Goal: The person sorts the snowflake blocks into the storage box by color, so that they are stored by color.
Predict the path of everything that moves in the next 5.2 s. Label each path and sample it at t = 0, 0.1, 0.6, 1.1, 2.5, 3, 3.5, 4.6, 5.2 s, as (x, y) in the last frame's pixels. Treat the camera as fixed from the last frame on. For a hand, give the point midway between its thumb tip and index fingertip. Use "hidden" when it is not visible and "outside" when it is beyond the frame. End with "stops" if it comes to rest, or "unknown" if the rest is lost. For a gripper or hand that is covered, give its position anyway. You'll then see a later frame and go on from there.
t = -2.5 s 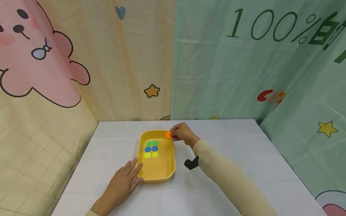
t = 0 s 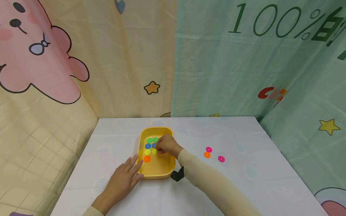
orange snowflake block: (207, 155) (207, 155) (207, 155) (207, 155) (207, 155) (207, 155) (207, 154) (202, 147) (192, 132)
right hand: (153, 149) (155, 147) (170, 139) (192, 135) (212, 150) (208, 154) (206, 157) (202, 145) (192, 132)

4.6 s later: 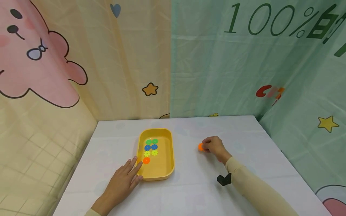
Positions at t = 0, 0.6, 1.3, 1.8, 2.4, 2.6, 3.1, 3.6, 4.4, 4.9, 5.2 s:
orange snowflake block: (201, 148) (190, 133) (167, 134) (158, 141) (154, 154) (153, 157) stops
right hand: (201, 146) (190, 132) (166, 133) (157, 140) (153, 153) (154, 156) (155, 156) (155, 155) (172, 141) (198, 138) (207, 138)

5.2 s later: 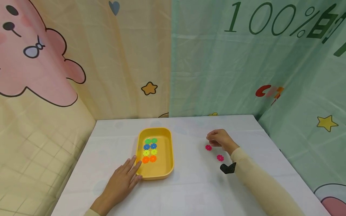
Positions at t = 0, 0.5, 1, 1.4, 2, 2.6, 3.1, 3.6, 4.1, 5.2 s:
pink snowflake block: (209, 148) (209, 148) (209, 148) (208, 147) (207, 148) (197, 138) (186, 134) (167, 138) (151, 154) (146, 168)
right hand: (206, 138) (212, 141) (209, 145) (207, 149) (206, 149) (197, 136) (186, 133) (166, 137) (151, 153) (146, 165)

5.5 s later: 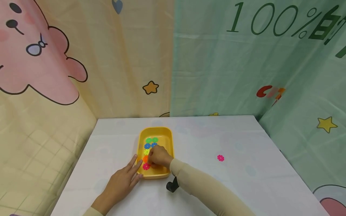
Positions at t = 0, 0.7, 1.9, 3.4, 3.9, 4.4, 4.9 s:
pink snowflake block: (221, 158) (221, 158) (221, 158) (220, 158) (220, 158) (216, 147) (206, 134)
right hand: (147, 163) (151, 152) (218, 145) (220, 159) (221, 157) (216, 146) (207, 133)

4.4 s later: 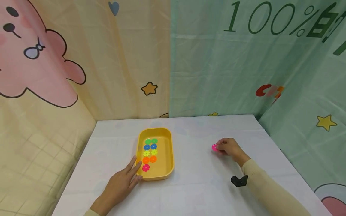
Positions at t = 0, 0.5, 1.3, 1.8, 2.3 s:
pink snowflake block: (215, 148) (205, 134) (173, 132) (157, 147) (153, 157)
right hand: (216, 147) (206, 133) (173, 131) (157, 146) (153, 156)

